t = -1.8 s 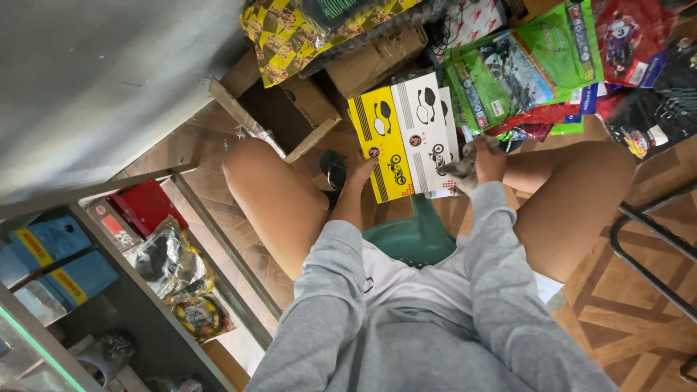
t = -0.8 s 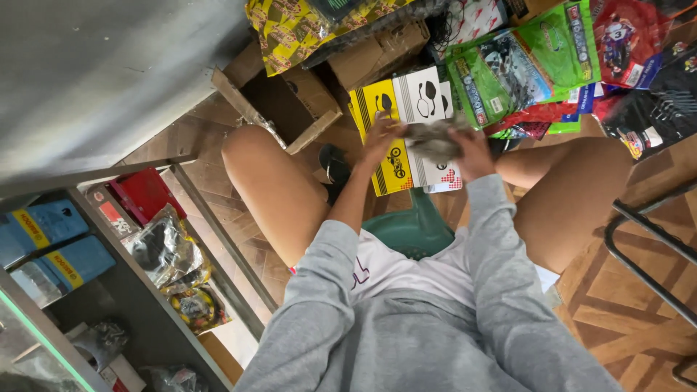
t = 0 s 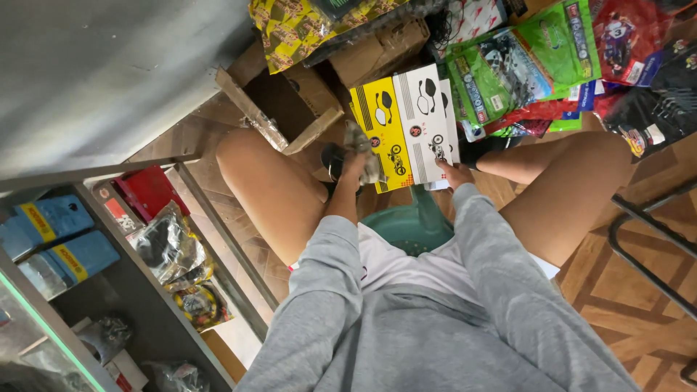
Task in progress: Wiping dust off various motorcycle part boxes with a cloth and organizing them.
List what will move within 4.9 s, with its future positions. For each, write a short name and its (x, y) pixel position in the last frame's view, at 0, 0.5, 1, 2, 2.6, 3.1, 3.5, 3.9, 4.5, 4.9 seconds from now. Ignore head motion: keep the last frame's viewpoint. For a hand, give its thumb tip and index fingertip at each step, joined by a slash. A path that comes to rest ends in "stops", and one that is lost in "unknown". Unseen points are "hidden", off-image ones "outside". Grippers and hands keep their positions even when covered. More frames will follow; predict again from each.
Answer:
grey-beige dust cloth: (363, 152) (365, 153) (360, 154) (368, 161) (365, 156) (344, 155) (247, 154) (195, 167) (184, 170) (182, 157)
yellow motorcycle mirror box: (382, 134) (382, 137) (382, 138) (392, 139) (393, 142) (373, 136) (281, 115) (189, 121) (145, 127) (146, 115)
white motorcycle mirror box: (424, 124) (424, 127) (426, 127) (434, 130) (440, 137) (430, 131) (386, 133) (311, 165) (286, 155) (286, 143)
left hand: (372, 153)/(370, 159) (379, 155)/(372, 157) (370, 160)/(363, 158) (400, 159)/(370, 156) (398, 156)/(371, 151) (375, 154)/(355, 151) (288, 149)/(276, 148) (186, 149)/(201, 135) (158, 151)/(169, 134) (157, 138)/(171, 124)
right hand: (434, 161)/(451, 166) (434, 164)/(453, 166) (431, 168)/(446, 170) (436, 169)/(450, 172) (439, 161)/(452, 168) (442, 152)/(449, 158) (423, 154)/(424, 153) (359, 166)/(358, 168) (326, 162)/(320, 168) (318, 152)/(330, 161)

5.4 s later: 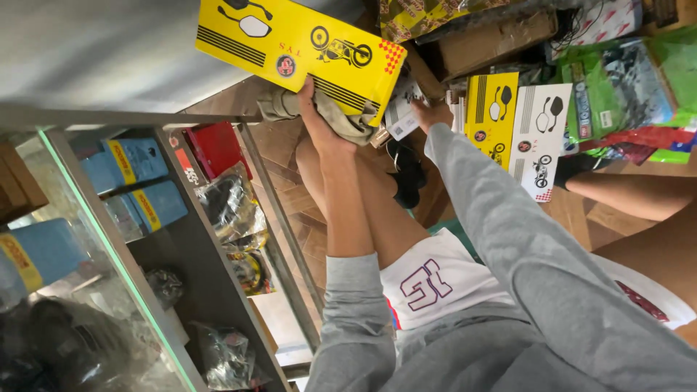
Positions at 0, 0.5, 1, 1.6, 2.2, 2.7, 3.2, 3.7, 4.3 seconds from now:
grey-beige dust cloth: (321, 112) (329, 108) (337, 99) (294, 92) (297, 101) (280, 131) (277, 129) stops
yellow motorcycle mirror box: (302, 49) (315, 43) (328, 39) (413, 89) (397, 113) (382, 94) (377, 88) (375, 92) (369, 97)
white motorcycle mirror box: (402, 111) hidden hidden hidden hidden hidden hidden (391, 91) (391, 91)
left hand: (311, 83)/(324, 68) (319, 77)/(334, 61) (333, 70)/(343, 63) (303, 75)/(297, 84) (286, 86)/(280, 86) (257, 124)/(257, 111) (267, 124)/(265, 110) (270, 123)/(266, 110) (264, 122)/(261, 106)
right hand: (414, 102)/(427, 111) (421, 121)/(423, 109) (430, 83)/(405, 88) (452, 110)/(465, 100) (407, 117)/(430, 103) (394, 90)/(423, 90) (392, 92)/(408, 85) (385, 121)/(401, 112) (394, 119)/(397, 120)

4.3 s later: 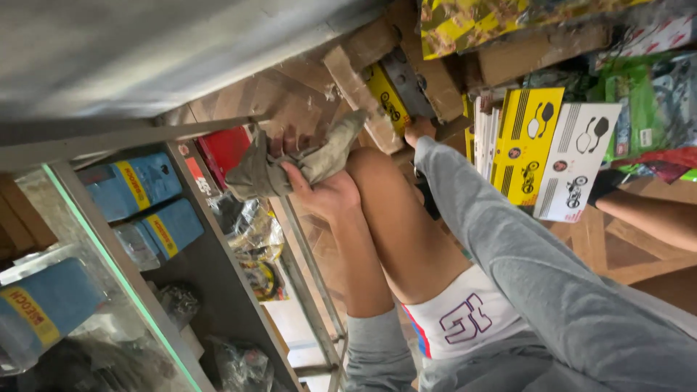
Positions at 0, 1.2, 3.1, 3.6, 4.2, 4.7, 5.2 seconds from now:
grey-beige dust cloth: (296, 163) (627, 223) (575, 241) (575, 240) (575, 242) (540, 232) (526, 225)
yellow motorcycle mirror box: (384, 98) (418, 127) (382, 127) (378, 137) (388, 127) (381, 115) (381, 115)
left hand: (282, 164)/(277, 143) (552, 269)/(569, 225) (415, 117)/(416, 109) (405, 153)/(401, 140) (408, 131)/(399, 117) (455, 119)/(456, 103) (508, 185)/(485, 183)
right hand: (410, 123)/(413, 122) (592, 224)/(590, 210) (564, 262)/(564, 243) (561, 257)/(562, 242) (563, 256)/(565, 241) (530, 252)/(545, 238) (520, 247)/(533, 230)

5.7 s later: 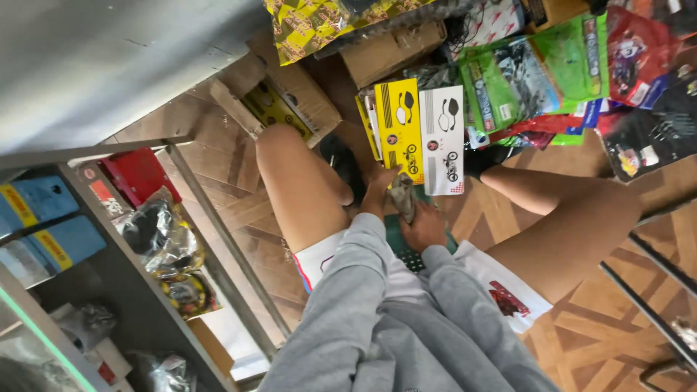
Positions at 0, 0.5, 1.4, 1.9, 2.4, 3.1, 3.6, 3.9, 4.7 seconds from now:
yellow motorcycle mirror box: (400, 131) (401, 133) (401, 129) (403, 128) (355, 139) (287, 147) (308, 136) (304, 123) (291, 102)
left hand: (406, 165)/(388, 163) (405, 160)/(384, 161) (408, 157)/(384, 160) (408, 158)/(390, 155) (351, 161)/(340, 159) (285, 154)/(294, 155) (302, 148)/(302, 155) (291, 123)/(297, 135) (278, 103)/(283, 115)

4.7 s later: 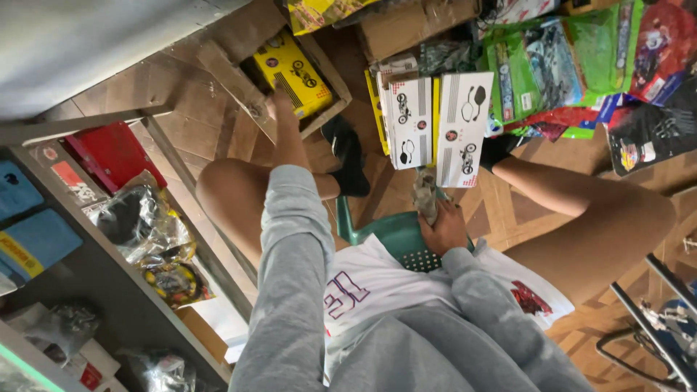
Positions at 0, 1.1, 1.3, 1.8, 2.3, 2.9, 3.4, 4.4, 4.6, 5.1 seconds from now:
grey-beige dust cloth: (426, 196) (425, 200) (419, 203) (412, 191) (428, 196) (413, 195) (398, 186) (406, 181) stops
white motorcycle mirror box: (463, 130) (463, 130) (463, 130) (463, 130) (457, 123) (465, 128) (429, 139) (277, 94) (289, 83) (276, 69)
left hand: (276, 77)/(281, 90) (289, 67)/(286, 76) (291, 59)/(286, 67) (407, 121)/(406, 115) (455, 99)/(453, 61) (466, 102)/(463, 68) (409, 110)/(405, 87) (268, 117)/(267, 128) (274, 90)/(277, 100) (271, 81)/(281, 91)
right hand: (417, 217)/(428, 205) (409, 219)/(424, 209) (406, 222)/(420, 206) (403, 213)/(417, 195) (400, 213)/(411, 193) (398, 213)/(410, 195) (397, 211)/(410, 189) (404, 204)/(415, 190) (406, 205)/(416, 191) (402, 208)/(414, 196)

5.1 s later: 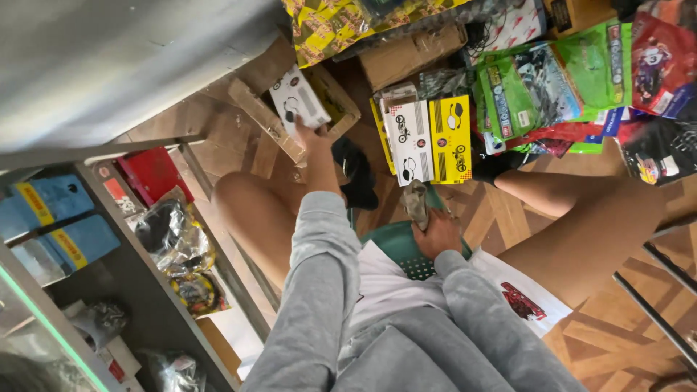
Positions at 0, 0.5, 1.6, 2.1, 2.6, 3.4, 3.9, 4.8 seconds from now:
grey-beige dust cloth: (416, 204) (418, 208) (431, 212) (439, 214) (437, 210) (435, 213) (422, 200) (416, 196)
white motorcycle mirror box: (300, 101) (307, 115) (309, 114) (312, 130) (294, 114) (294, 113) (308, 104) (308, 104)
open brown cardboard carton: (294, 106) (294, 106) (294, 106) (294, 106) (294, 106) (294, 106) (292, 108) (305, 91)
left hand: (295, 111)/(304, 120) (336, 145)/(333, 147) (319, 112)/(318, 107) (313, 117)/(309, 113) (324, 146)/(322, 133) (317, 134)/(314, 135) (339, 143)/(334, 142) (403, 108)/(395, 107)
right hand: (412, 224)/(425, 213) (413, 226)/(426, 216) (420, 228)/(433, 216) (432, 235)/(441, 221) (429, 226)/(435, 216) (422, 229)/(436, 219) (414, 218)/(429, 204) (411, 216)/(425, 200)

